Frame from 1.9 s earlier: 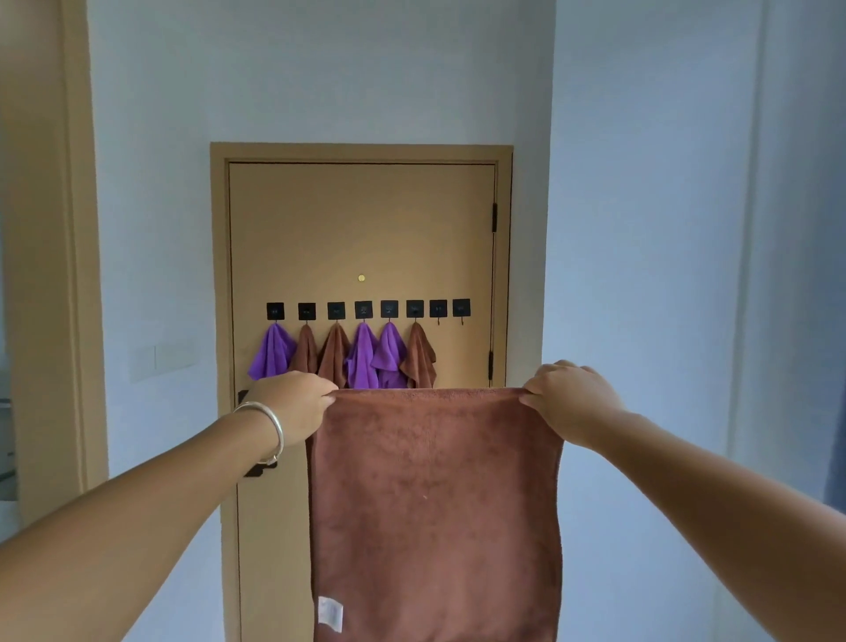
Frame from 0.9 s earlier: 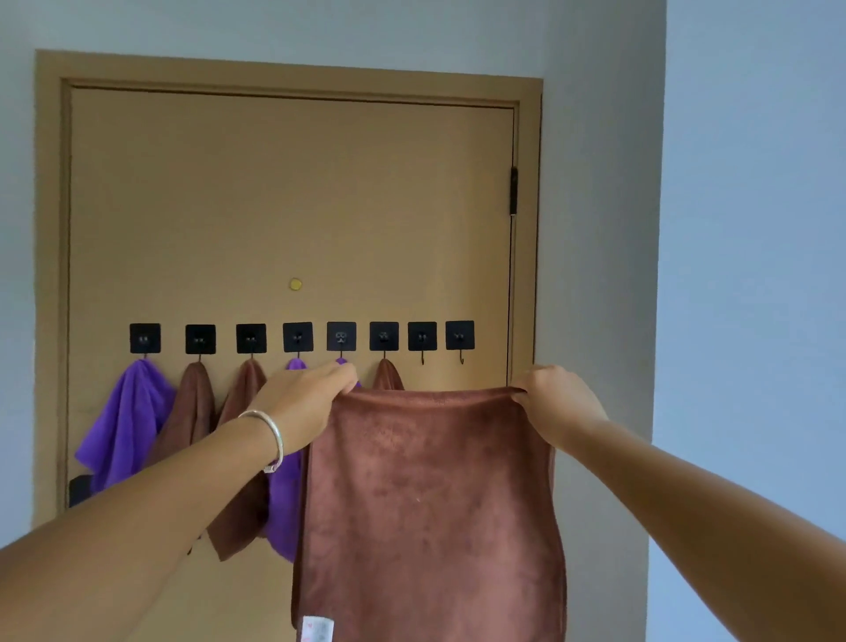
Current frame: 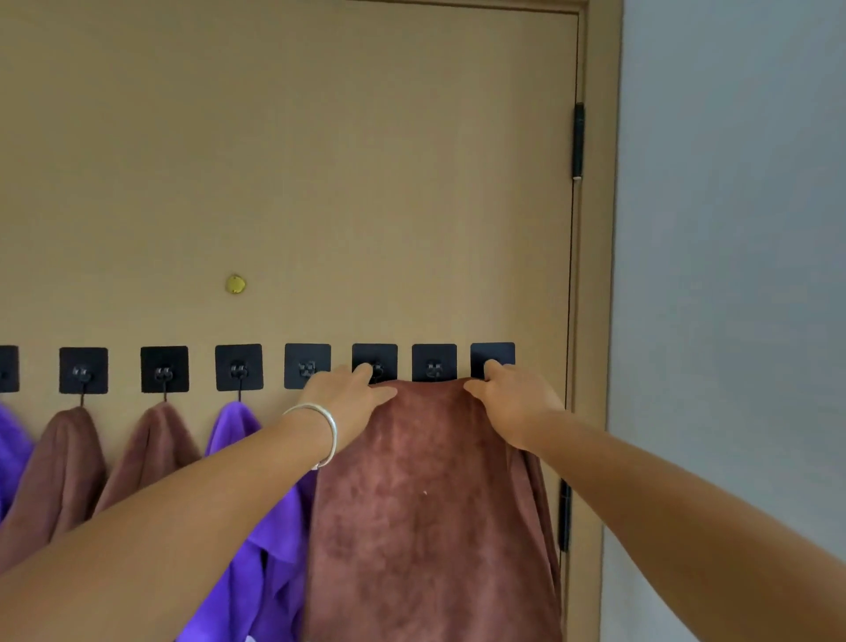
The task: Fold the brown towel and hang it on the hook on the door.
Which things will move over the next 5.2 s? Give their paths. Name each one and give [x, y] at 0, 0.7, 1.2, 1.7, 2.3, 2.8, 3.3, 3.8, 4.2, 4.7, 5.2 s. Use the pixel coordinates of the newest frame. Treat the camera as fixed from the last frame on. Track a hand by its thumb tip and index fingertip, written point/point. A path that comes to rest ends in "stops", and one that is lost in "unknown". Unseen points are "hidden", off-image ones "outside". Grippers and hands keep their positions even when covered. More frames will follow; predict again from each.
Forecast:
brown towel: [430, 516] [436, 541] [453, 544] [447, 548] [447, 548] hidden hidden hidden hidden hidden hidden
left hand: [349, 394]/[400, 375] [409, 453]/[414, 463] [422, 519]/[405, 467] [457, 407]/[457, 365] outside unknown
right hand: [488, 396]/[470, 382] [469, 433]/[456, 428] [466, 455]/[450, 429] [502, 447]/[498, 409] outside unknown

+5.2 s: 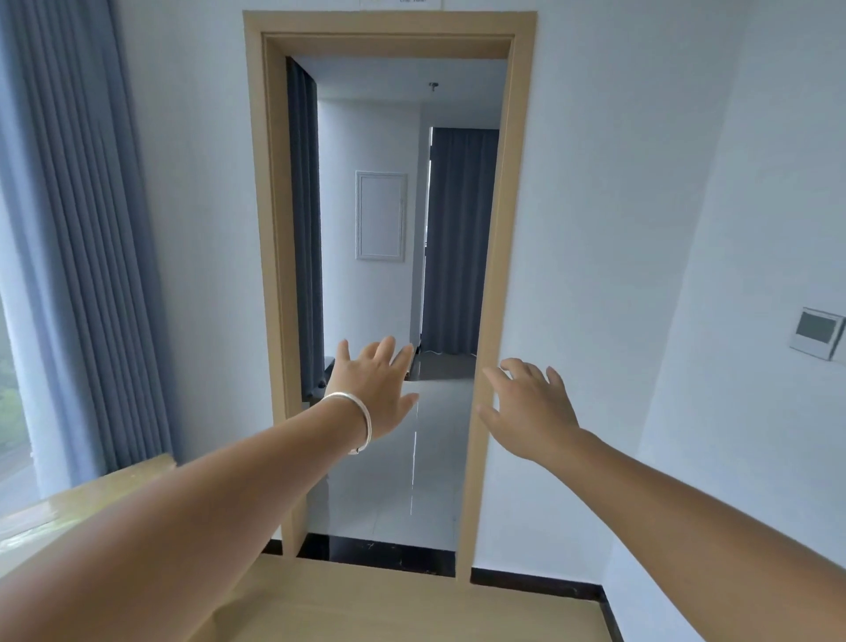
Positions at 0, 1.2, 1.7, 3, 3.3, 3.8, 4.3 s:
left hand: [419, 389]/[411, 340] [64, 460]/[27, 445] outside outside outside outside outside
right hand: [480, 398]/[487, 374] [138, 429]/[127, 418] [80, 627]/[55, 634] outside outside outside outside

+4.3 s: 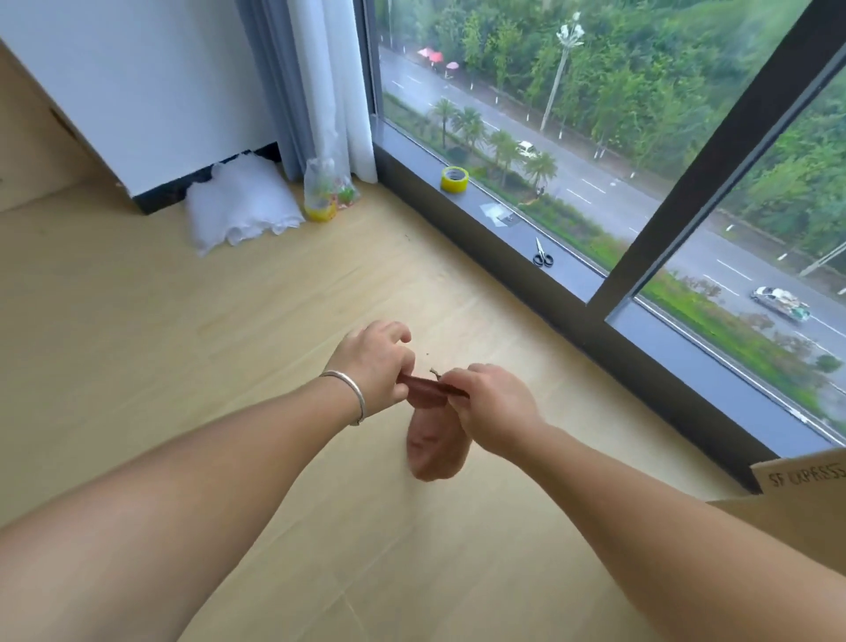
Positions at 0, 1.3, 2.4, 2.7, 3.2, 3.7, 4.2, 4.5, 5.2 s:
brown towel: [436, 426] [248, 615] [345, 608] [329, 608] [215, 638] outside outside outside outside
left hand: [410, 380]/[410, 377] outside outside outside outside outside outside outside outside
right hand: [452, 393]/[440, 388] [365, 625]/[366, 631] outside outside [310, 542]/[298, 544] [148, 537]/[127, 547] outside outside [341, 551]/[337, 551]

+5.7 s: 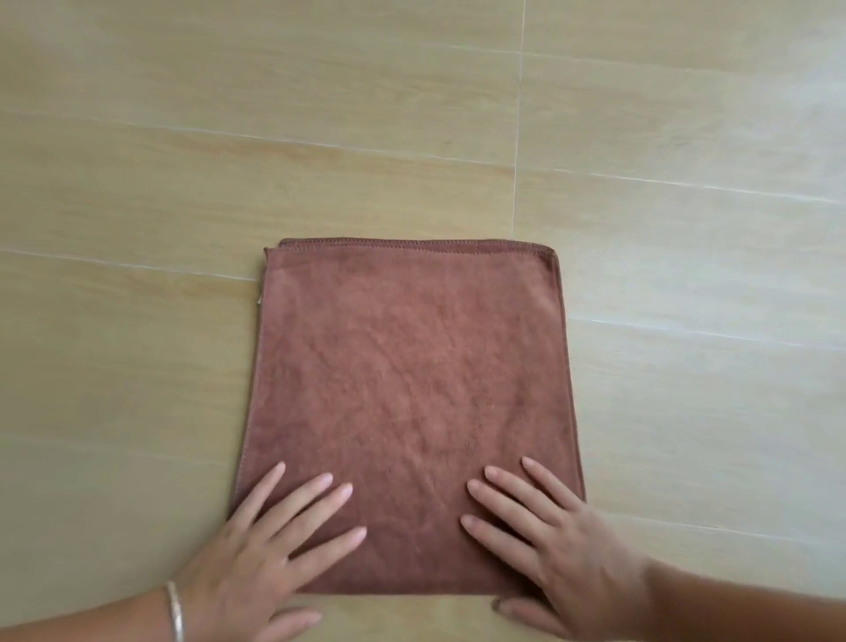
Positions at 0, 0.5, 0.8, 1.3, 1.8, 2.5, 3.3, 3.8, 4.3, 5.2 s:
brown towel: [412, 413] [410, 388] [424, 460] hidden hidden hidden hidden hidden hidden hidden
left hand: [319, 610]/[356, 524] [261, 574]/[268, 561] [66, 621]/[79, 604] unknown
right hand: [500, 590]/[469, 511] [543, 569]/[515, 532] [719, 641]/[635, 498] unknown

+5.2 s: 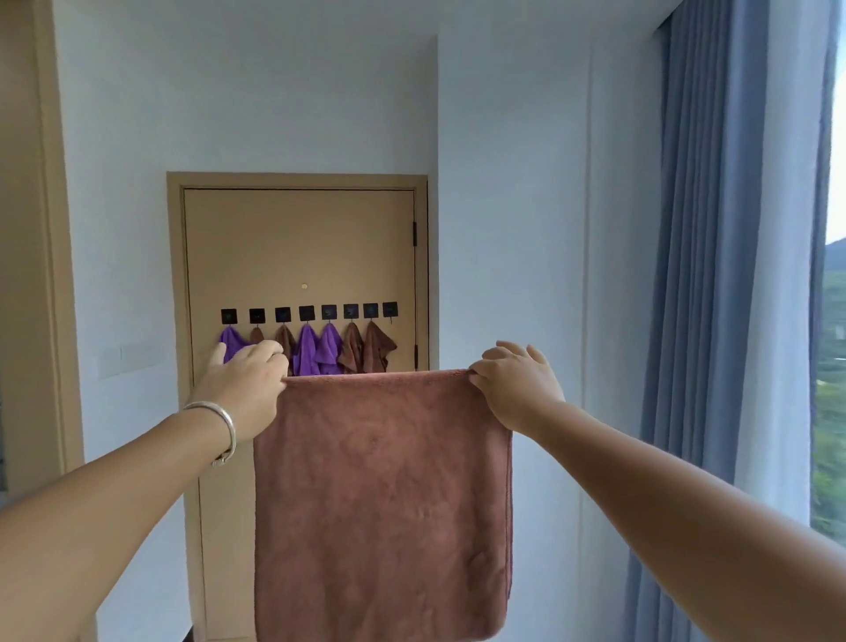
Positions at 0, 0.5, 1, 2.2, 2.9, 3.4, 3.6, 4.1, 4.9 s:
brown towel: [383, 507] [332, 426] [345, 393] [378, 346] [386, 344] [390, 353] stops
left hand: [274, 377]/[280, 379] [266, 345]/[268, 347] [297, 342]/[297, 343] [351, 332]/[359, 330] [371, 321]/[381, 319] [387, 335]/[388, 332] [388, 343]/[389, 331] [385, 349]/[387, 342] [360, 359]/[366, 351]
right hand: [480, 373]/[468, 374] [403, 343]/[402, 348] [390, 340]/[392, 347] [412, 318]/[408, 317] [407, 324]/[405, 321] [400, 337]/[400, 335] [398, 341]/[399, 344] [399, 342]/[399, 342] [388, 363]/[391, 354]

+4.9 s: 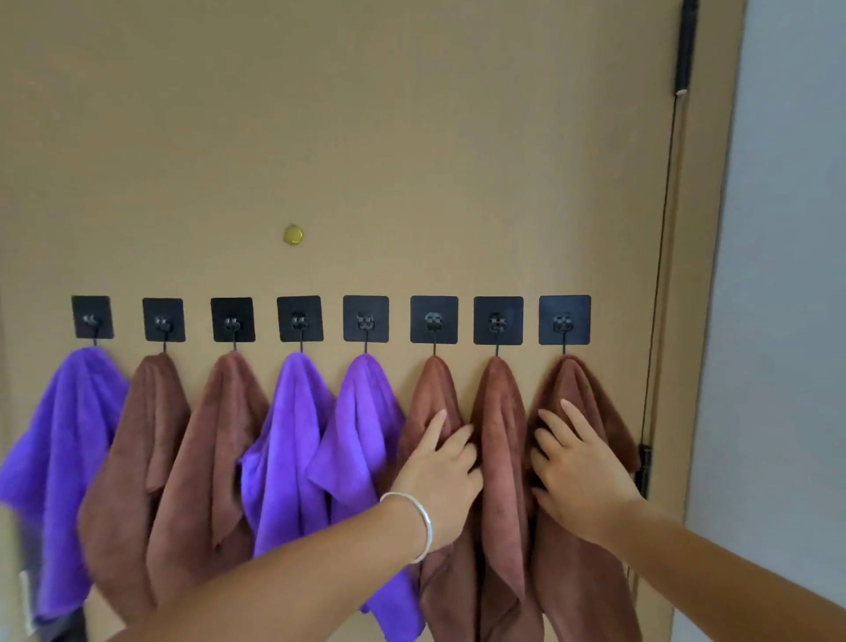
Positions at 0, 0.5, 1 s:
left hand: [460, 489]/[479, 453] [392, 523]/[405, 463] [270, 533]/[268, 480]
right hand: [553, 506]/[560, 468] [499, 458]/[488, 429] [420, 540]/[445, 493]

